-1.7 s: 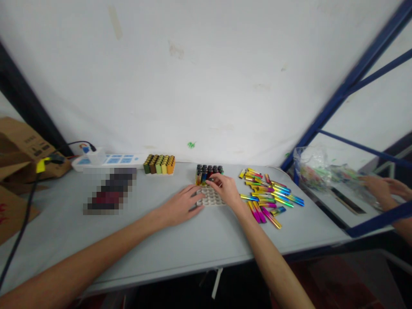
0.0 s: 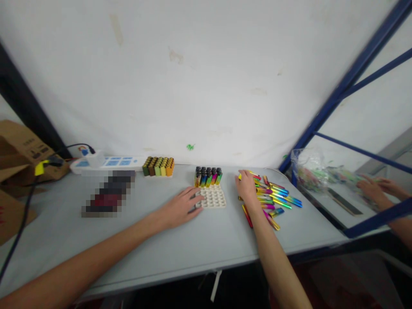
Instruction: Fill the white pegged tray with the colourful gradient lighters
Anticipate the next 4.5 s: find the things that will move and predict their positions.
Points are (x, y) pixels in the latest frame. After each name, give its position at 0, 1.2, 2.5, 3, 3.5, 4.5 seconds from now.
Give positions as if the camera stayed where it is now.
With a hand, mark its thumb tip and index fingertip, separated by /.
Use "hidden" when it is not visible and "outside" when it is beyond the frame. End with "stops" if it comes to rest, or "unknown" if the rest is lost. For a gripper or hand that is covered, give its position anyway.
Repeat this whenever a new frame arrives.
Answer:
green-gold gradient lighter: (240, 177) (230, 173) (218, 178) (214, 180) stops
right hand: (237, 176)/(236, 172) (228, 175)/(232, 167) (213, 176)/(220, 177) (216, 177)/(218, 175) (219, 175)/(221, 176) (235, 189)/(237, 187)

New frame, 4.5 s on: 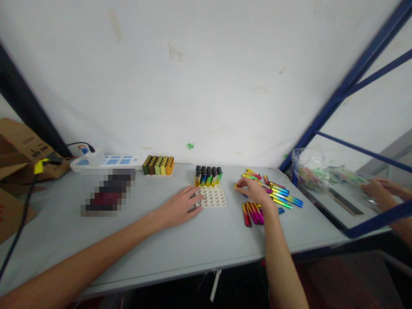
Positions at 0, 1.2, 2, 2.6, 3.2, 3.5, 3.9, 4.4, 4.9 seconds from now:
blue-gold gradient lighter: (240, 189) (227, 180) (221, 179) stops
magenta-gold gradient lighter: hidden hidden hidden hidden (239, 182) (238, 182) (235, 180) (228, 179) (208, 183)
right hand: (236, 188)/(237, 186) (221, 182)/(224, 179) (222, 181)/(222, 180) (227, 180)/(227, 179) (244, 184)/(238, 180) (240, 183)/(236, 181) (235, 180)/(234, 179) (223, 179)/(221, 174) (205, 182)/(205, 181)

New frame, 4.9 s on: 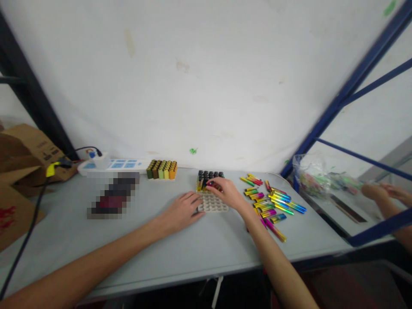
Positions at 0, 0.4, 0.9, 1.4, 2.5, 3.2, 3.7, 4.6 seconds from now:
magenta-gold gradient lighter: (210, 187) (205, 184) (204, 186) (203, 185) stops
dark gold gradient lighter: hidden hidden hidden hidden hidden hidden (245, 187) (229, 182)
right hand: (207, 186)/(207, 185) (204, 186)/(204, 182) (207, 186)/(204, 183) (206, 188)/(204, 180) (202, 187)/(195, 180) (223, 173)/(219, 170) (240, 188)/(246, 186) (227, 177)/(225, 174)

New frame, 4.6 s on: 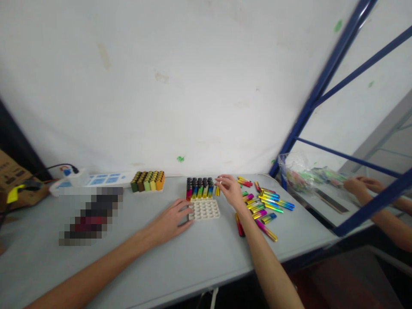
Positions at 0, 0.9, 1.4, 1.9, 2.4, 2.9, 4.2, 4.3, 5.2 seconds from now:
dark gold gradient lighter: (218, 188) (195, 192) stops
red-gold gradient lighter: (245, 182) (245, 182) (245, 182) (237, 184) (231, 186) (231, 186) (213, 183) (208, 183) (203, 192)
right hand: (216, 183)/(214, 180) (201, 192)/(200, 187) (196, 194)/(192, 189) (234, 182)/(236, 176) (234, 188)/(235, 184) (228, 187)/(230, 189) (211, 186)/(208, 179) (210, 187)/(206, 180) (205, 194)/(202, 188)

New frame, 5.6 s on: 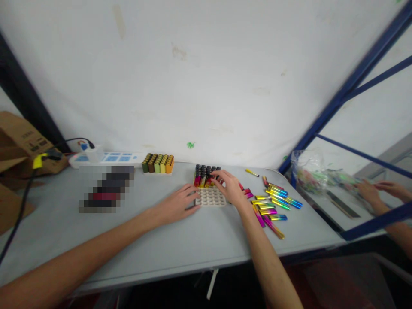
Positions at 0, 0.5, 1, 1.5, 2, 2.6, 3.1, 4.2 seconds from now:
red-gold gradient lighter: (241, 186) (241, 186) (237, 181) (235, 181) (223, 177) (216, 179) stops
right hand: (213, 180)/(210, 175) (212, 180)/(206, 177) (237, 182)/(239, 180) (239, 183)/(238, 182) (222, 177)/(222, 170) (217, 179)/(216, 175) (217, 180)/(214, 176) (227, 192)/(231, 187)

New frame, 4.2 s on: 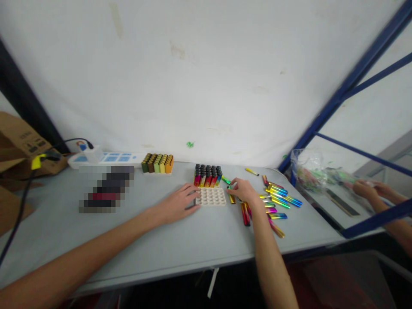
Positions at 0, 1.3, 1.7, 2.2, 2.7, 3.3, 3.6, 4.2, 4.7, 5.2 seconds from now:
green-gold gradient lighter: (231, 195) (219, 181) (219, 176) stops
green-gold gradient lighter: (226, 180) (226, 180) (226, 180) (226, 180) (226, 176) (229, 176) (231, 177) (205, 181) (199, 185) (206, 178)
left hand: (199, 205)/(201, 200) (198, 205)/(201, 200) (198, 205)/(201, 200) (199, 204)/(199, 200) (198, 204)/(200, 198) (200, 197)/(201, 193) (199, 196)/(199, 191) (202, 207)/(198, 194) (203, 208)/(195, 196) (203, 208)/(193, 200)
right hand: (227, 191)/(230, 186) (216, 178)/(223, 176) (225, 171)/(229, 174) (231, 175)/(232, 172) (224, 178)/(224, 174) (228, 180)/(222, 174) (233, 175)/(230, 169) (205, 185)/(205, 181) (200, 188)/(199, 187) (207, 183)/(207, 178)

